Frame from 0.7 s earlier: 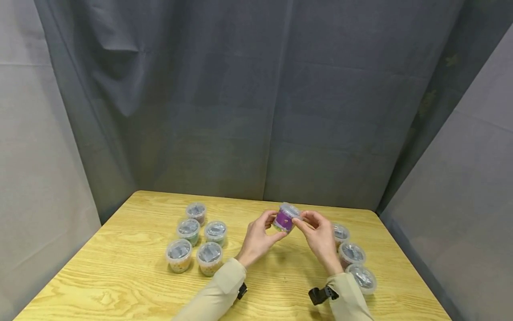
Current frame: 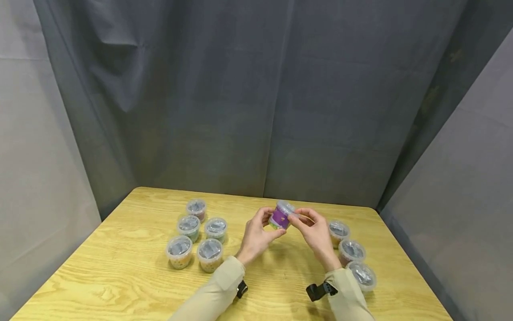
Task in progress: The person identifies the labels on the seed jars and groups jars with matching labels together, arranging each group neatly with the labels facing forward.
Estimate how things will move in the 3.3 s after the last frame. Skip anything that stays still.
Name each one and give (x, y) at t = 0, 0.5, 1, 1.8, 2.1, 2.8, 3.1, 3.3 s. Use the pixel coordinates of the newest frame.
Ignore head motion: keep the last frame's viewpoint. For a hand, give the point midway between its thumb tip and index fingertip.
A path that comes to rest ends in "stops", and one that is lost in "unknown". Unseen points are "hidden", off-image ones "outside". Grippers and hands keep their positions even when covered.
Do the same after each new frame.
purple-labeled seed jar: (282, 215) (286, 218) (283, 217) (283, 215) (281, 214) (281, 217) (276, 217) (271, 217)
left hand: (287, 218) (288, 219) (288, 220) (288, 218) (287, 218) (282, 205) (281, 206) (276, 207)
right hand: (298, 213) (300, 215) (295, 211) (294, 208) (293, 207) (292, 209) (288, 211) (283, 211)

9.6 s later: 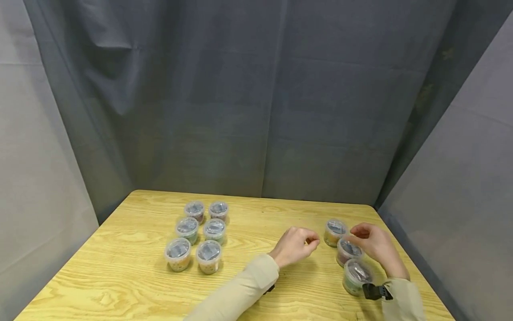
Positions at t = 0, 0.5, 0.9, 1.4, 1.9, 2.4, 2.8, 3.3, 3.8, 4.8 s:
green-labeled seed jar: (358, 277) (358, 277) (358, 277) (356, 279) (349, 275) (330, 257) (316, 244) (300, 229) (286, 223) (275, 216)
left hand: (325, 240) (346, 261) (351, 264) (357, 271) (349, 262) (331, 244) (318, 231) (304, 227) (293, 223) (280, 217)
right hand: (352, 233) (369, 252) (369, 263) (368, 264) (361, 259) (341, 241) (330, 229) (318, 218) (301, 210) (289, 214)

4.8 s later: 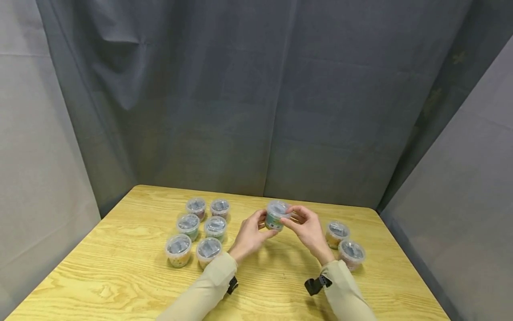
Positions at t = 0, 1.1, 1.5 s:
green-labeled seed jar: (277, 216) (259, 220) (251, 225)
left hand: (281, 217) (265, 211) (255, 218)
right hand: (290, 214) (272, 220) (263, 226)

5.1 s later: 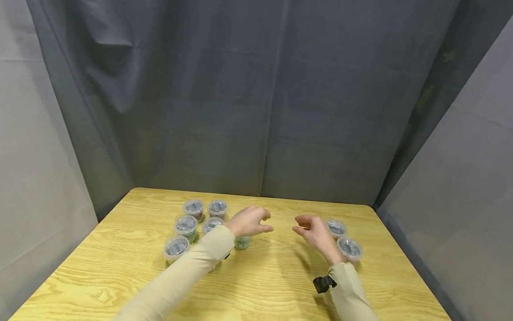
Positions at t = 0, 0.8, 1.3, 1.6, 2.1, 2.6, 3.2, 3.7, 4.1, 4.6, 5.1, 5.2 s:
purple-labeled seed jar: (350, 251) (350, 251) (347, 252) (346, 253) (338, 252) (328, 236) (307, 230) (298, 221) (296, 218) (295, 216) (284, 217) (280, 215)
left hand: (279, 221) (310, 235) (332, 246) (338, 248) (334, 247) (327, 235) (310, 226) (302, 217) (300, 215) (298, 209) (290, 208) (287, 207)
right hand: (300, 221) (359, 226) (362, 237) (358, 240) (352, 240) (343, 229) (324, 220) (311, 213) (306, 211) (304, 210) (293, 209) (289, 208)

